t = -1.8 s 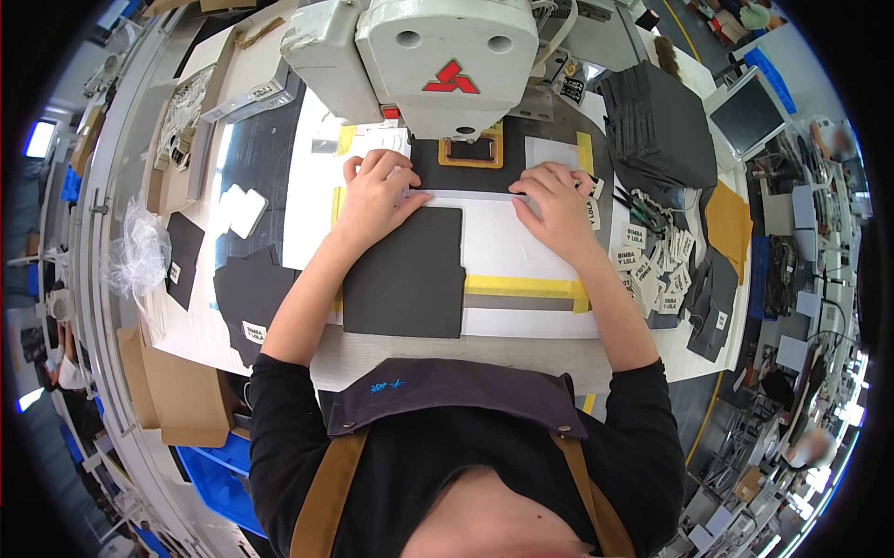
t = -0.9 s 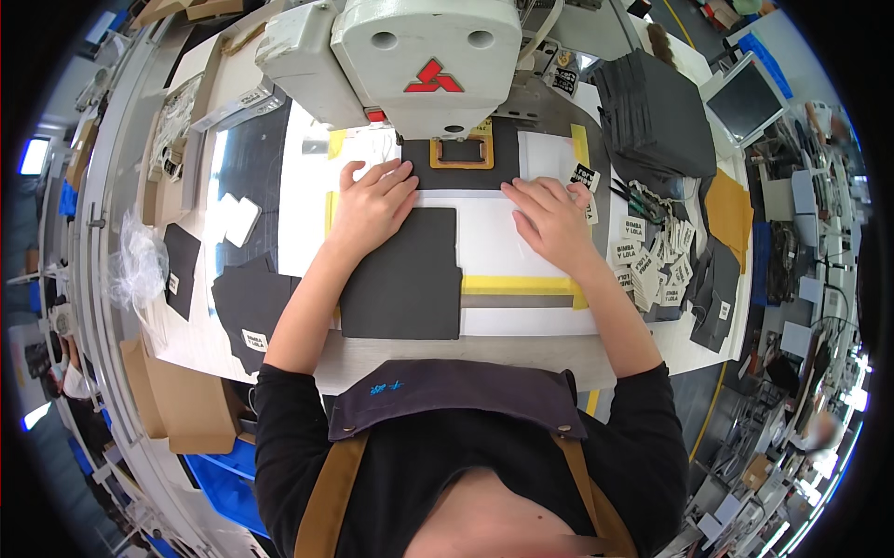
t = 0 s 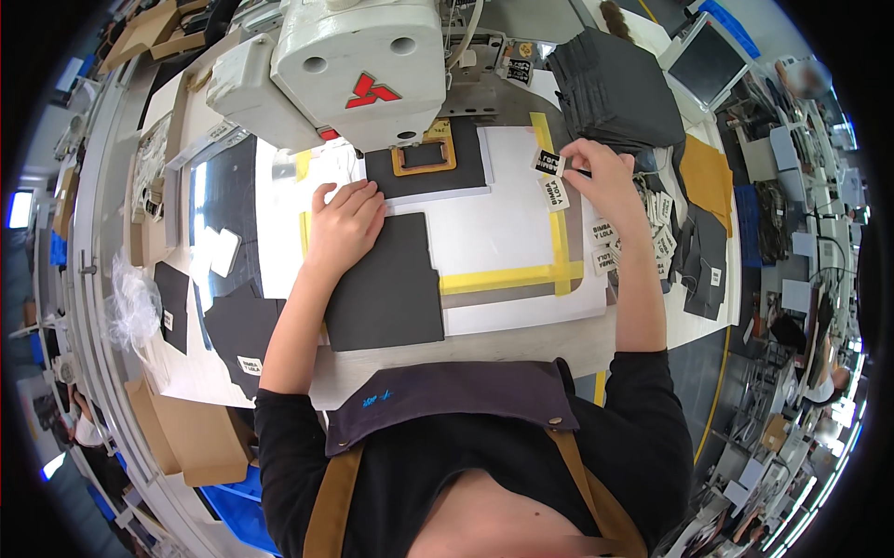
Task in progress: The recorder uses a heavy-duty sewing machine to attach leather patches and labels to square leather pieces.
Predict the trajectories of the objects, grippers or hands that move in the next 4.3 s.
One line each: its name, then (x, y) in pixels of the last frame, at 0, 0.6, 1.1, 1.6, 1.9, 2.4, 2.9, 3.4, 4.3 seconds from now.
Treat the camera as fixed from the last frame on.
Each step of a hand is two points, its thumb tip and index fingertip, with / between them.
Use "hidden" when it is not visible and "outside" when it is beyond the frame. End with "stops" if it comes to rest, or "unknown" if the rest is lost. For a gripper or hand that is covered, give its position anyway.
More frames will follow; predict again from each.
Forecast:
white brand label: (555, 193) (531, 179) (467, 212) (445, 205) (419, 164) (414, 153) stops
left hand: (378, 207)/(378, 198) (425, 240)/(446, 226) (440, 245)/(450, 233) (424, 219)/(423, 217) (410, 180)/(411, 174) (416, 189)/(420, 170) (421, 197)/(424, 168) (425, 202)/(416, 162) (420, 199)/(389, 145)
right hand: (568, 176)/(567, 156) (516, 197)/(507, 201) (463, 217)/(428, 226) (454, 206)/(448, 172) (439, 172)/(433, 164) (433, 163)/(429, 154) (436, 168)/(431, 156) (450, 184)/(425, 162) (445, 189)/(422, 161)

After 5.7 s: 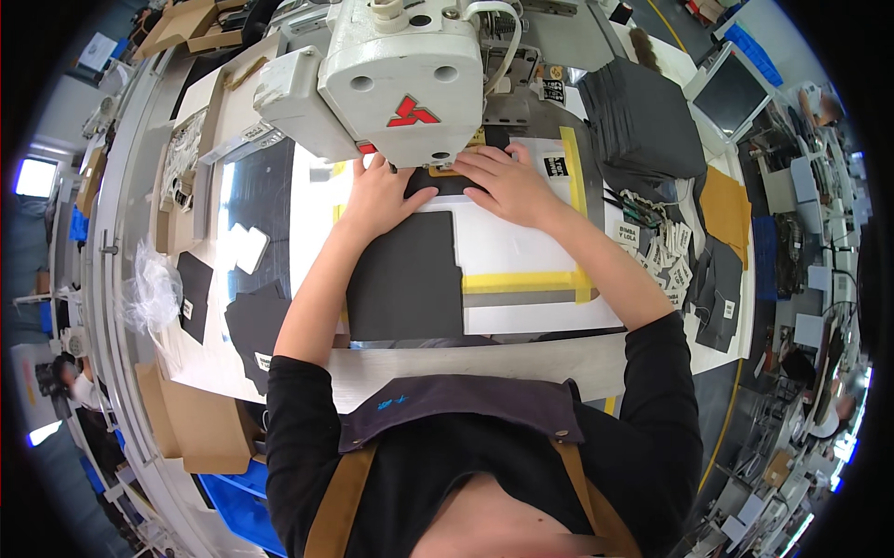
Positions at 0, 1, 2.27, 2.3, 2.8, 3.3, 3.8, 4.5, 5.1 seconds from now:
black leather piece: (447, 184) (432, 198) (435, 192) (434, 190) (439, 181) (433, 183) (453, 191) (455, 189) (459, 250)
white brand label: (444, 167) (427, 176) (431, 171) (431, 170) (434, 169) (441, 171) (441, 171) (446, 174) (471, 274)
left hand: (430, 192)/(412, 161) (411, 201)/(430, 184) (417, 192)/(432, 179) (416, 189)/(432, 177) (409, 183)/(427, 167) (388, 200)/(393, 189) (399, 213)/(415, 206) (418, 206)/(424, 202) (444, 291)/(458, 282)
right hand: (470, 191)/(457, 167) (461, 210)/(457, 191) (465, 209)/(463, 193) (466, 205)/(465, 190) (472, 193)/(476, 187) (489, 208)/(482, 192) (513, 220)/(507, 204) (495, 206)/(496, 187) (537, 293)/(527, 281)

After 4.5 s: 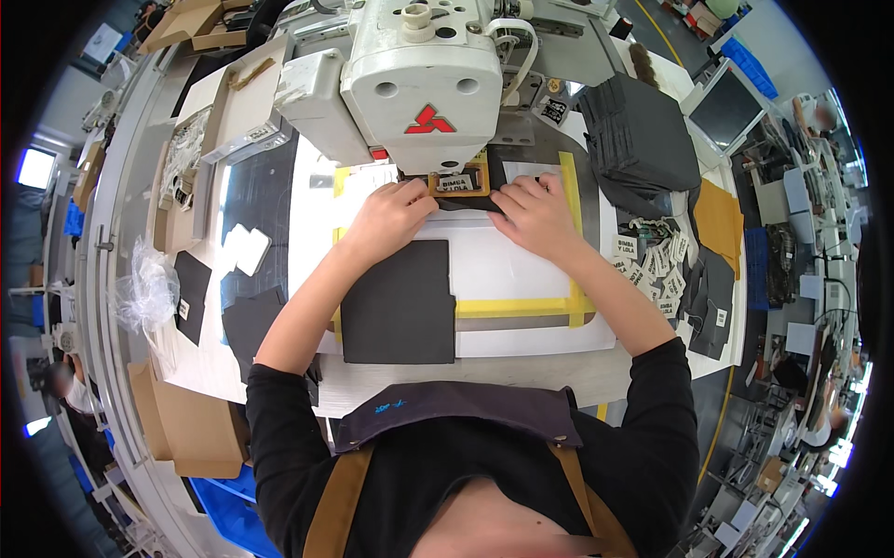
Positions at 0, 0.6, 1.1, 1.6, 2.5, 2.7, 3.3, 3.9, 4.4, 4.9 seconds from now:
black leather piece: (461, 197) (464, 252) (454, 306) (457, 306) (474, 302) (475, 301) (472, 299) (468, 297) (464, 310) (465, 310)
white brand label: (455, 181) (482, 274) (473, 317) (468, 316) (481, 311) (481, 310) (467, 305) (448, 299) (458, 312) (461, 312)
thread snips: (644, 229) (644, 229) (644, 229) (648, 233) (505, 245) (486, 238) (489, 232) (490, 235) (483, 232) (492, 226)
left hand: (420, 214)/(426, 210) (446, 297)/(460, 288) (474, 352)/(474, 353) (470, 354)/(471, 354) (495, 359)/(507, 349) (497, 358)/(509, 348) unknown
right hand: (495, 216)/(497, 197) (536, 301)/(526, 289) (649, 242)/(651, 224) (646, 231)/(649, 222) (519, 240)/(517, 215) (500, 233)/(487, 220) (498, 231)/(494, 215) (494, 237)/(492, 220) (483, 235)/(484, 218) (487, 229)/(489, 210)

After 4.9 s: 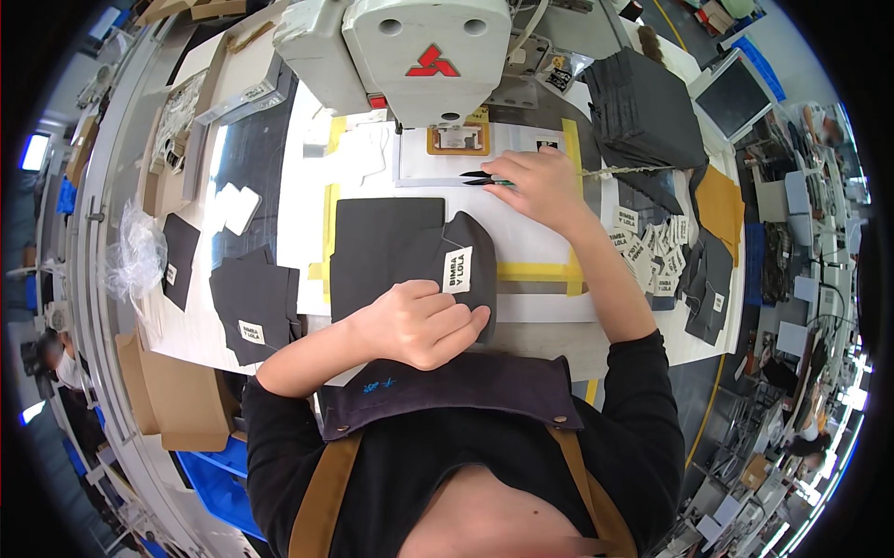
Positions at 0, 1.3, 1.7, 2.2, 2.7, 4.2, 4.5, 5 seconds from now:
black leather piece: (461, 269) (244, 283) (250, 296) stops
white brand label: (457, 271) (245, 294) (250, 323) stops
thread snips: (493, 180) (572, 179) (617, 177) (635, 198) (641, 204) stops
left hand: (456, 312)/(478, 308) (186, 341)/(195, 333) (219, 294)/(221, 281) (501, 226)/(506, 205) (518, 241)/(532, 217) (443, 188)/(457, 178) (456, 199)/(464, 184) (486, 201)/(474, 145)
right hand: (486, 191)/(489, 171) (566, 183)/(573, 167) (609, 177)/(619, 160) (631, 202)/(645, 183) (538, 233)/(547, 213) (471, 216)/(469, 183) (462, 210)/(466, 170) (458, 204)/(460, 169)

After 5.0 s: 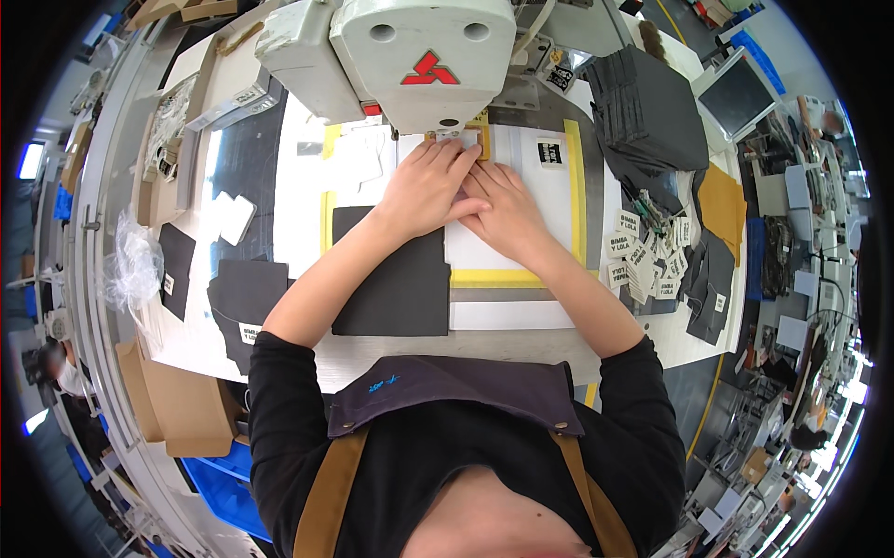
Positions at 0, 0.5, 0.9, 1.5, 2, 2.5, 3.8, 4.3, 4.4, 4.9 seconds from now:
black leather piece: (394, 278) (394, 278) (394, 278) (394, 278) (394, 278) (393, 276) (529, 237) (548, 217) (549, 213) (528, 180)
left hand: (487, 206)/(474, 148) (497, 218)/(477, 149) (493, 228)/(478, 154) (429, 208)/(436, 175) (410, 230)/(416, 203) (407, 221)/(410, 210) (495, 215)/(490, 149) (504, 246)/(534, 228) (493, 238)/(510, 227) (458, 212)/(473, 200)
right hand: (458, 208)/(460, 173) (461, 209)/(461, 177) (462, 215)/(463, 180) (471, 233)/(473, 198) (454, 257)/(451, 230) (453, 256)/(450, 228) (558, 262)/(561, 211) (567, 237)/(584, 186) (568, 234)/(585, 184) (553, 196)/(566, 146)

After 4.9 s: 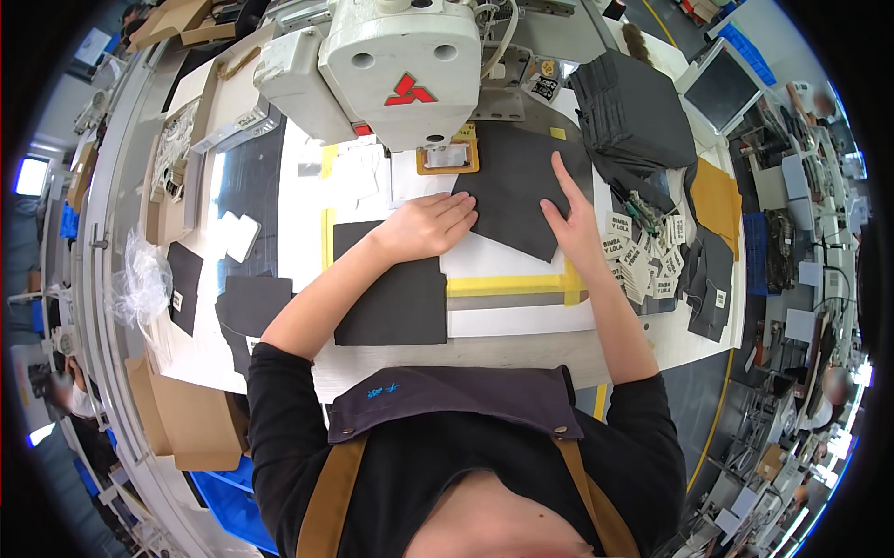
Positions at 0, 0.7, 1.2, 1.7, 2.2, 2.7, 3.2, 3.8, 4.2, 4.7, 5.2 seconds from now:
white brand label with black back: (538, 161) (538, 161) (538, 161) (538, 161) (538, 161) (538, 161) (538, 161) (538, 161) (536, 163) (466, 211) (447, 165)
black leather piece: (514, 187) (449, 173) stops
left hand: (452, 224)/(467, 212) (413, 198)/(418, 180) (412, 211)/(400, 190) (410, 207)/(399, 184) (407, 206)/(400, 192) (406, 208)/(399, 197) (404, 208)/(396, 203) (402, 208)/(397, 204) (400, 205)/(397, 202) (438, 218)/(455, 206) (428, 182)/(439, 169)
right hand: (544, 203)/(553, 153) (491, 204)/(481, 180) (490, 208)/(480, 187) (489, 212)/(478, 192) (489, 213)/(478, 193) (491, 213)/(481, 193) (502, 218)/(498, 196) (506, 221)/(500, 196) (546, 183)/(542, 164) (471, 215)/(470, 202) (455, 168)/(448, 161)

